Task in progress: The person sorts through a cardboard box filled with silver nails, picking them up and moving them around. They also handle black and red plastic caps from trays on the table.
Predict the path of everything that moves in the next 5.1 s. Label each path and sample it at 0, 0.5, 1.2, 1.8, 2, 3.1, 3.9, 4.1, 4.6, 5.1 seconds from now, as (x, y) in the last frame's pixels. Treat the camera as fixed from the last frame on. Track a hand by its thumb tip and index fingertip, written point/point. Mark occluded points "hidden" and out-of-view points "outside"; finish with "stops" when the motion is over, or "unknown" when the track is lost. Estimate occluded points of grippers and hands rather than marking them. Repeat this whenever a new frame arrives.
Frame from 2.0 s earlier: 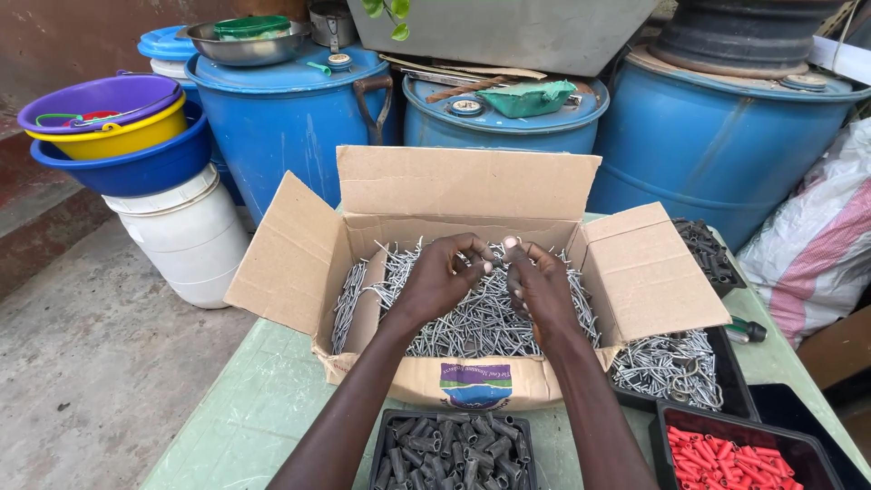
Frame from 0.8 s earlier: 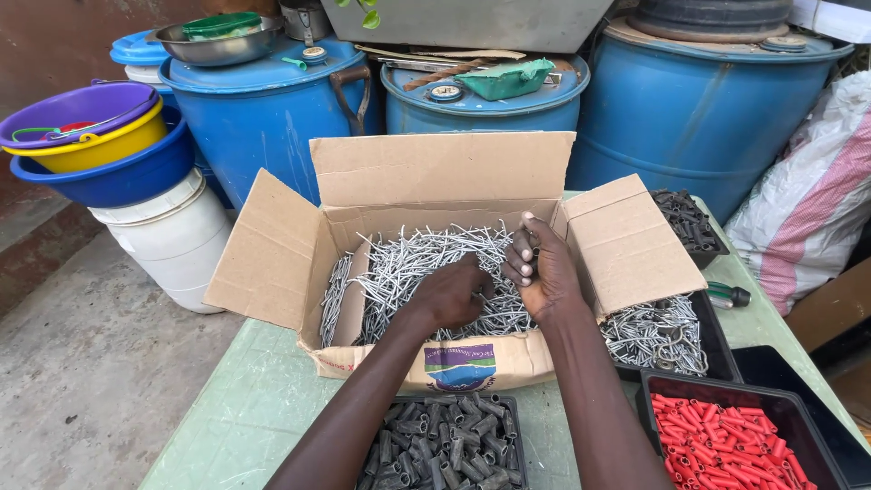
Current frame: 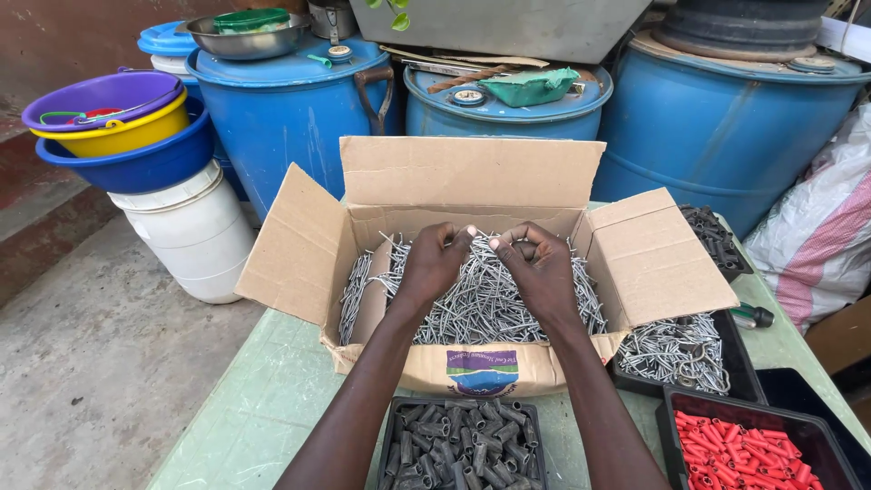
bunch of black plastic caps: (527, 252) (495, 263) (554, 261) (551, 261) (552, 259) (526, 266) (569, 255) (561, 258) (542, 256) hidden
left hand: (470, 233)/(471, 248) (471, 232)/(476, 232) (491, 313)/(506, 308) (489, 302)/(495, 307) (484, 297)/(492, 307) (489, 249)/(492, 248) (489, 243)/(502, 242) (477, 249)/(489, 250) (499, 225)/(503, 209) (506, 210)/(515, 199)
right hand: (491, 245)/(493, 244) (467, 274)/(471, 252) (558, 221)/(543, 237) (550, 224)/(539, 238) (550, 224)/(540, 238) (512, 237)/(504, 237) (583, 225)/(561, 234) (574, 224)/(553, 236) (545, 227)/(532, 224) (508, 239)/(504, 229)

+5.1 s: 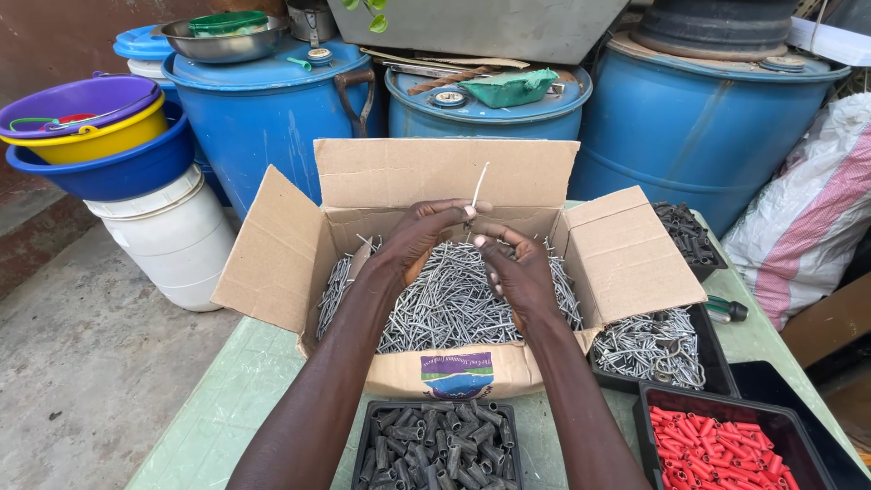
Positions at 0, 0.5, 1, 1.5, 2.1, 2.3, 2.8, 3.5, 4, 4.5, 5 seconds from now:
bunch of black plastic caps: hidden hidden hidden hidden (492, 271) (514, 265) (512, 268) stops
bent silver nail: (479, 188) (506, 227) (510, 235) hidden hidden hidden hidden hidden hidden hidden hidden
left hand: (478, 212)/(488, 201) (492, 248)/(504, 246) (492, 261)/(499, 263) (439, 213)/(444, 202) (473, 253)/(477, 229) (462, 243)/(472, 221) (441, 288)/(451, 256) (429, 277)/(441, 266) (433, 278)/(439, 275) (435, 284)/(441, 280) (456, 231)/(457, 216)
right hand: (481, 242)/(478, 231) (512, 226)/(506, 227) (515, 229)/(510, 230) (484, 236)/(473, 236) (481, 235)/(463, 254) (506, 225)/(486, 244) (504, 231)/(492, 250) (499, 234)/(488, 250) (499, 233)/(489, 249) (498, 234)/(487, 251) (498, 226)/(490, 254)

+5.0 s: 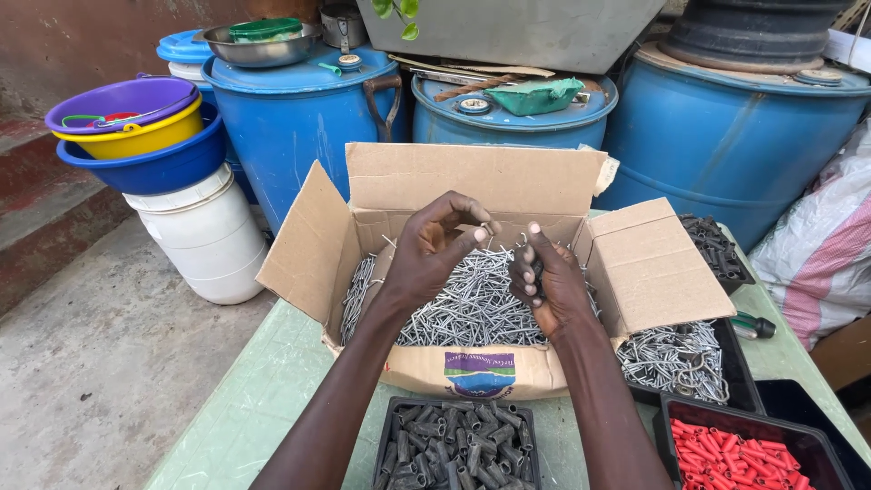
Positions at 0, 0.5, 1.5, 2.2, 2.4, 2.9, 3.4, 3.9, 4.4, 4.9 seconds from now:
bunch of black plastic caps: (536, 272) hidden hidden hidden (841, 435) (649, 462) (548, 444) (463, 457) hidden hidden
left hand: (488, 230)/(490, 215) (519, 240)/(520, 226) (578, 323)/(605, 275) (515, 295)/(529, 272) (512, 294)/(526, 273) (522, 291)/(531, 273) (415, 374)/(464, 370) (397, 410)/(453, 403) (446, 439)/(467, 411) (449, 446)/(469, 414)
right hand: (528, 228)/(519, 254) (522, 232)/(511, 242) (753, 347)/(738, 327) (767, 356)/(735, 341) (866, 392)/(819, 370) (695, 408)/(647, 385) (592, 394)/(544, 380) (509, 391)/(454, 399) (484, 485)/(471, 446) outside/(469, 472)

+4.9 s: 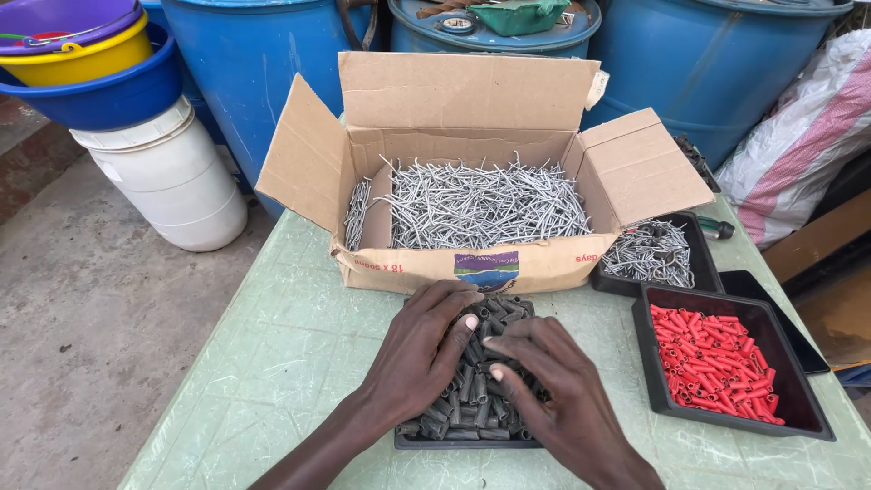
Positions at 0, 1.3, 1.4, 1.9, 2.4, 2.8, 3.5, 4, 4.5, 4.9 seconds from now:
cardboard box of nails: (471, 203) (460, 192) (460, 192) (460, 192) (459, 183) (467, 190) stops
clump of silver nails: hidden hidden hidden hidden hidden (522, 185) (515, 188) (497, 156) (473, 172) (479, 165)
left hand: (470, 319)/(483, 296) (515, 274)/(519, 257) (517, 277)/(520, 258) (519, 276)/(518, 256) (522, 263)/(524, 245) (497, 179)/(493, 193) (492, 191)/(480, 202) (489, 158)/(486, 185) (475, 147)/(468, 166) (476, 167)/(482, 160)
right hand: (498, 370)/(488, 339) (531, 212)/(531, 211) (546, 185)/(540, 180) (511, 168)/(540, 185) (509, 162)/(536, 183) (506, 158)/(528, 185) (506, 169)/(523, 180) (486, 152)/(521, 142) (457, 225)/(496, 189) (516, 162)/(496, 164)

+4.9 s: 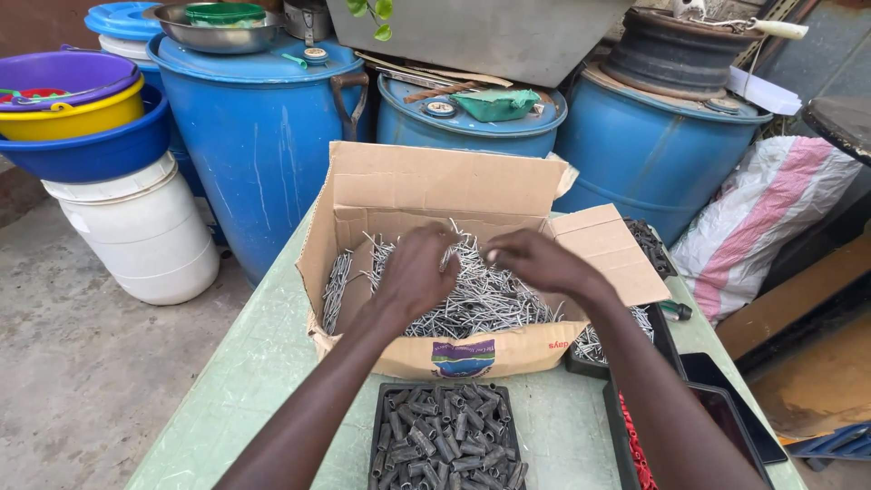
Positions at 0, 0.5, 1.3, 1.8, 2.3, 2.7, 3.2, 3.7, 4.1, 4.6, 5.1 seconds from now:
left hand: (454, 259)/(460, 250) (475, 308)/(482, 310) (456, 284)/(465, 284) (447, 279)/(444, 292) (434, 280)/(433, 295) (431, 280)/(436, 291) (442, 298)/(428, 296) (432, 255)/(435, 257) (441, 241)/(439, 238) (447, 245)/(437, 239) (440, 242)/(448, 228)
right hand: (492, 258)/(473, 256) (514, 293)/(506, 290) (515, 254)/(506, 243) (474, 295)/(462, 297) (452, 296)/(453, 298) (451, 292)/(453, 291) (460, 312)/(463, 315) (458, 291)/(454, 285) (470, 270)/(480, 273) (467, 257)/(497, 291) (512, 238)/(494, 249)

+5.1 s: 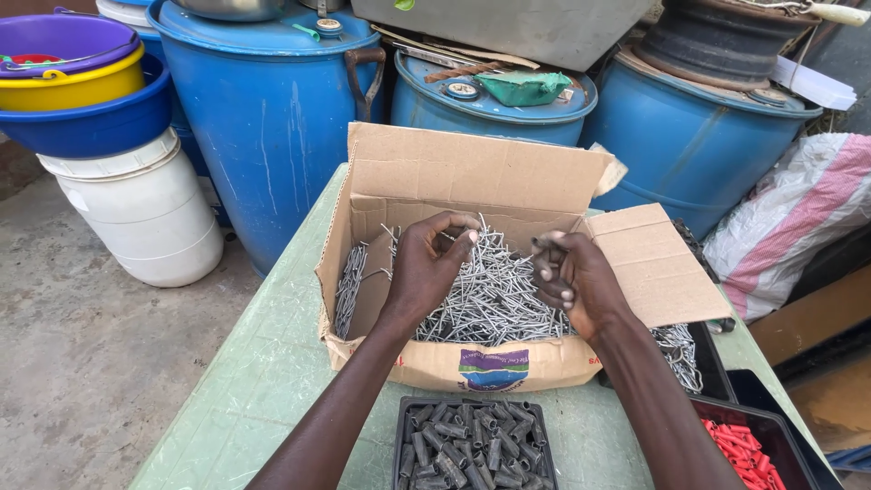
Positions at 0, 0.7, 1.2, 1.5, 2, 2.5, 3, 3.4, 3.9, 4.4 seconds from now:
nail with black cap: hidden hidden hidden hidden hidden hidden (520, 249) (530, 231) (527, 260) (514, 255)
left hand: (470, 238)/(480, 223) (462, 233)/(470, 220) (468, 235)/(475, 224) (462, 231)/(472, 219) (469, 242)/(479, 231) (471, 247)/(483, 238) (472, 252)/(483, 241) (477, 255)/(488, 235) (467, 259)/(474, 259) (502, 267)/(511, 240)
right hand: (552, 236)/(530, 248) (455, 331)/(442, 325) (440, 340)/(440, 326) (478, 303)/(469, 289) (581, 213)/(562, 236) (523, 256)/(520, 252) (534, 255)/(531, 243) (553, 245)/(543, 233) (547, 264)/(534, 254) (530, 262)/(522, 259)

